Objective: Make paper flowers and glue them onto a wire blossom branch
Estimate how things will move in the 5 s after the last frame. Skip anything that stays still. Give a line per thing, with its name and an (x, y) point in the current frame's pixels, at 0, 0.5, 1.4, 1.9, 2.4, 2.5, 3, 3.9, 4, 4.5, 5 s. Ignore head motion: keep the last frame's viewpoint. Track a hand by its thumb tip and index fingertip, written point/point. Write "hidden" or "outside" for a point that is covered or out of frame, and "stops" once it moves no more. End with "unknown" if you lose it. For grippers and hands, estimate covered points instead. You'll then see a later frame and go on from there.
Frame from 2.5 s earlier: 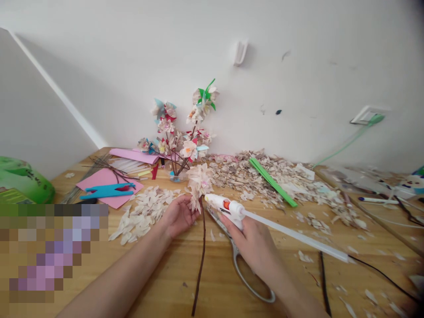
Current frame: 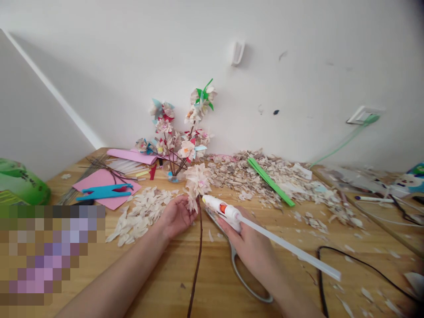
white hot glue gun: (225, 210) (225, 211) (263, 202) (258, 209) stops
brown wire branch with pale paper flowers: (199, 202) (200, 203) (197, 202) (195, 197) (191, 194) (193, 193) (198, 195) (200, 200) stops
left hand: (191, 200)/(193, 195) (190, 200)/(193, 196) (189, 199)/(193, 195) (186, 195)/(189, 190) (182, 189)/(184, 184) (182, 189)/(184, 184) (189, 192)/(190, 191) (190, 195)/(192, 192) (190, 195)/(192, 191) (190, 195)/(192, 192) (186, 192)/(193, 190)
right hand: (223, 218)/(221, 213) (223, 220)/(222, 216) (252, 209)/(244, 220) (252, 217)/(257, 223) (261, 242)/(269, 240) (241, 242)/(244, 235) (200, 203)/(199, 213) (201, 205)/(205, 217) stops

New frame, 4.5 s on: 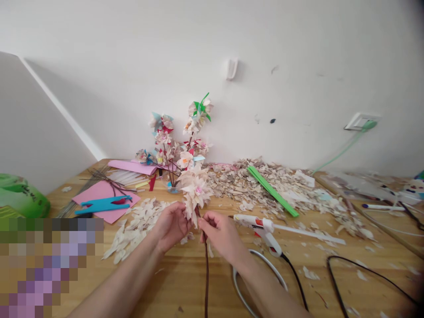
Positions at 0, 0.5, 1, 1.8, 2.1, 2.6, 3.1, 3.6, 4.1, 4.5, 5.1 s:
brown wire branch with pale paper flowers: (198, 212) (199, 214) (201, 212) (201, 210) (200, 209) (208, 202) (208, 200) (211, 211) (199, 206) (194, 197) (186, 196)
left hand: (188, 208)/(191, 204) (185, 205)/(191, 202) (179, 196)/(192, 201) (179, 194)/(193, 198) (178, 193)/(191, 197) (144, 189)/(160, 179) (87, 169)/(114, 164) (208, 248)/(214, 240) (208, 235)/(207, 244) (198, 230)/(201, 234) (188, 226)/(192, 230)
right hand: (200, 219)/(203, 231) (200, 220)/(203, 232) (201, 219)/(204, 232) (202, 215)/(203, 226) (203, 215)/(205, 228) (209, 207)/(209, 218) (209, 203)/(210, 216) (210, 203)/(208, 215) (218, 214)/(216, 210) (202, 214)/(217, 198) (260, 176)/(267, 173)

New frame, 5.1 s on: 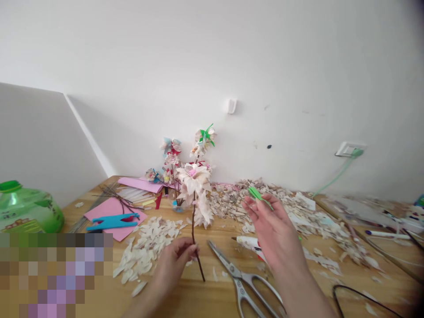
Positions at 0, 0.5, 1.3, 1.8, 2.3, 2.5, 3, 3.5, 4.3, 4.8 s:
brown wire branch with pale paper flowers: (193, 216) (188, 214) (186, 218) (178, 218) (183, 217) (187, 216) (191, 223) (191, 220) (182, 217) (180, 218)
left hand: (196, 245)/(199, 250) (194, 243)/(196, 246) (198, 245)/(195, 246) (191, 240)/(187, 240) (196, 242)/(193, 243) (200, 250)/(199, 249) (204, 255)/(203, 256) (205, 254)/(203, 254) (196, 244)/(194, 244) (193, 241)/(193, 241)
right hand: (259, 201)/(265, 198) (216, 214)/(215, 206) (224, 202)/(224, 203) (363, 193)/(368, 196) (299, 227)/(299, 229) (214, 236)/(214, 237) (189, 217)/(191, 221) (193, 219)/(194, 219) (202, 245)/(202, 246) (223, 247)/(224, 255)

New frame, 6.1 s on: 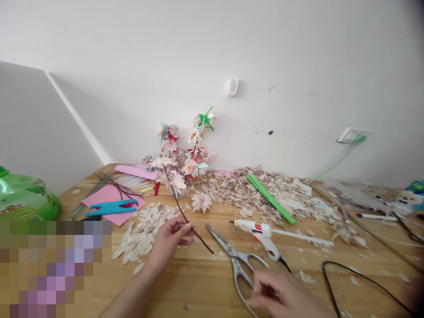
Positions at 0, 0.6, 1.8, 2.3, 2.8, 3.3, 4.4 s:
brown wire branch with pale paper flowers: (178, 204) (174, 207) (177, 205) (179, 204) (190, 211) (190, 210) (203, 218)
left hand: (192, 224)/(189, 226) (200, 233)/(196, 235) (189, 222)/(187, 226) (192, 225)/(191, 230) (201, 236)/(199, 243) (201, 236)/(198, 243) (191, 228)/(191, 229)
right hand: (243, 292)/(255, 301) (202, 239)/(200, 248) unknown

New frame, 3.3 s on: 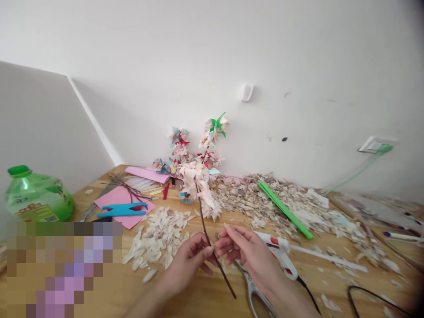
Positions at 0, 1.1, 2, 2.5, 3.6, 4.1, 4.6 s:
brown wire branch with pale paper flowers: (202, 217) (217, 228) (211, 228) stops
left hand: (215, 247)/(211, 254) (205, 238)/(205, 239) (211, 225)/(214, 236) (210, 224)/(212, 237) (210, 222)/(211, 239) stops
right hand: (225, 225)/(220, 236) (212, 245)/(220, 262) (206, 250)/(214, 269) (206, 249)/(216, 270) (207, 252)/(217, 271) stops

